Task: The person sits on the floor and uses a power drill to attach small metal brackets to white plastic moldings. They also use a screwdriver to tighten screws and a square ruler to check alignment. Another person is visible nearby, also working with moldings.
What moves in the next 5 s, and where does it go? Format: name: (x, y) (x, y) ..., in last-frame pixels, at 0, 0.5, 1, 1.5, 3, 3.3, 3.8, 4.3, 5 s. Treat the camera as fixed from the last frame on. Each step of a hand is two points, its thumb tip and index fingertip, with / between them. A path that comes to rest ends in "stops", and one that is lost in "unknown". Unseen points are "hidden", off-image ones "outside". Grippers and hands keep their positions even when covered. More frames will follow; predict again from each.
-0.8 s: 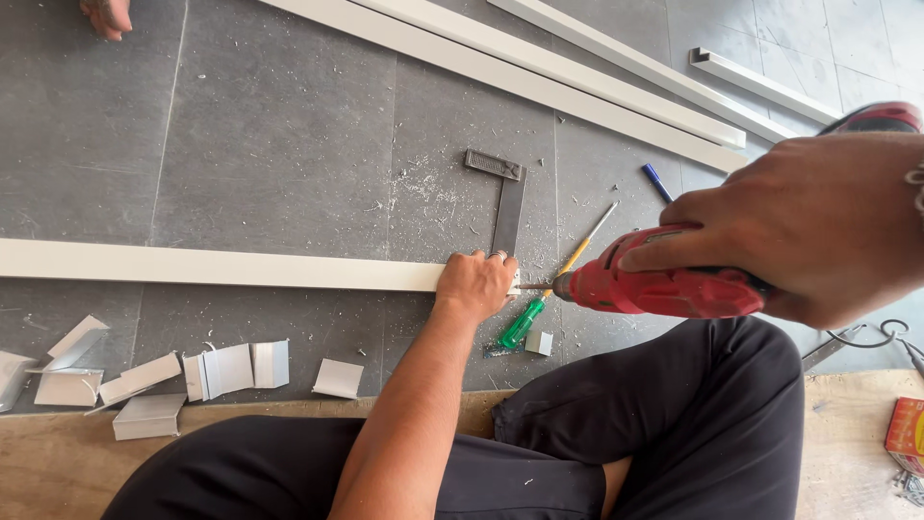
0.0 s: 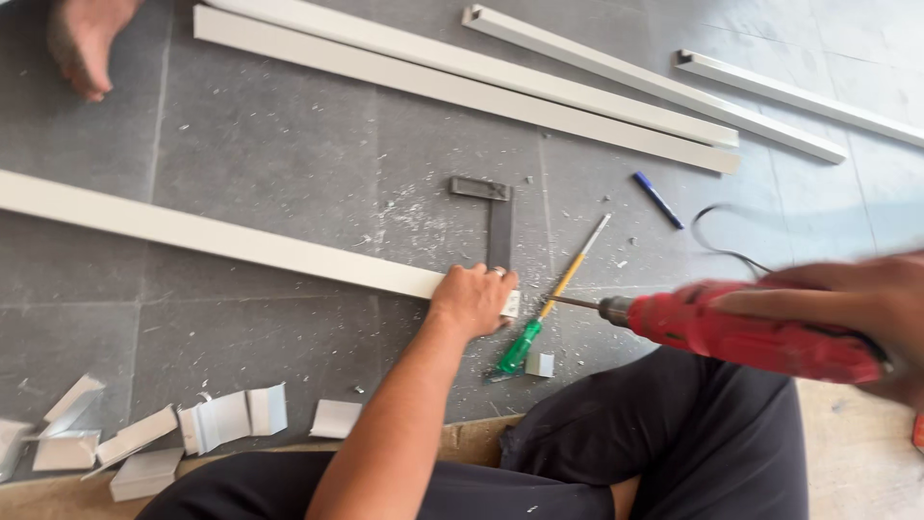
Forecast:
red power drill: (729, 329) (730, 502) (753, 496) stops
long white molding: (238, 243) (247, 245) (291, 292) (293, 272) (224, 301) (238, 281) hidden outside (171, 265)
dark metal try square: (500, 217) (500, 217) (500, 217) (496, 214) (685, 254) (594, 240) (538, 226) stops
left hand: (509, 324)/(502, 283) (526, 345)/(496, 311) (575, 313)/(528, 308) (589, 287)/(532, 292) (526, 291)/(515, 281) (527, 272)/(525, 239) unknown
right hand: (813, 378)/(710, 317) (727, 516)/(711, 473) (654, 337)/(644, 316) (500, 243)/(504, 247) (631, 260)/(632, 281) (561, 254)/(566, 264) (449, 261)/(461, 164) (571, 174)/(578, 127) (527, 312)/(526, 261)

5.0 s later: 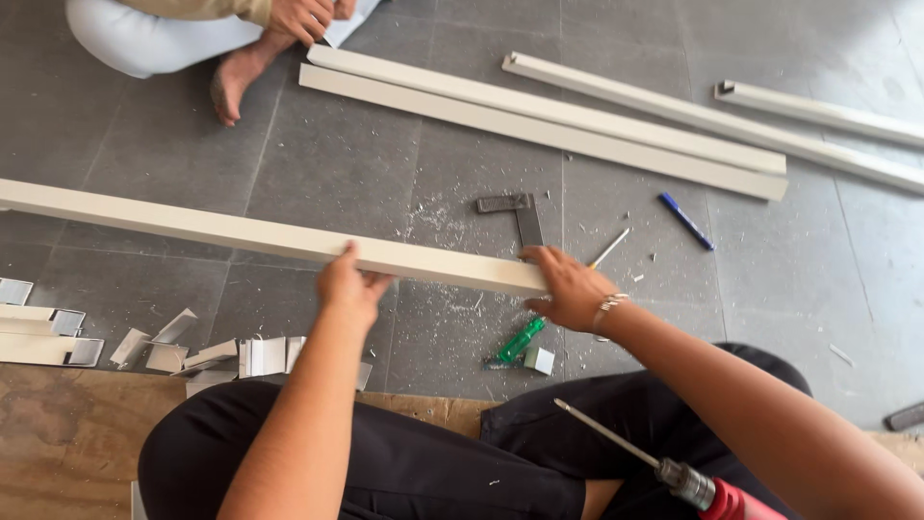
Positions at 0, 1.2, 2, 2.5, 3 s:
long white molding: (253, 235) (290, 267) (288, 274) (282, 272) (257, 268)
left hand: (351, 243)/(360, 247) (437, 312)/(441, 282) (506, 321)/(481, 295) (506, 310)/(490, 288) (495, 311)/(490, 295)
right hand: (527, 307)/(531, 262) (590, 262)/(596, 256) (543, 313)/(554, 310) (574, 283)/(566, 281) (564, 326)/(550, 316)

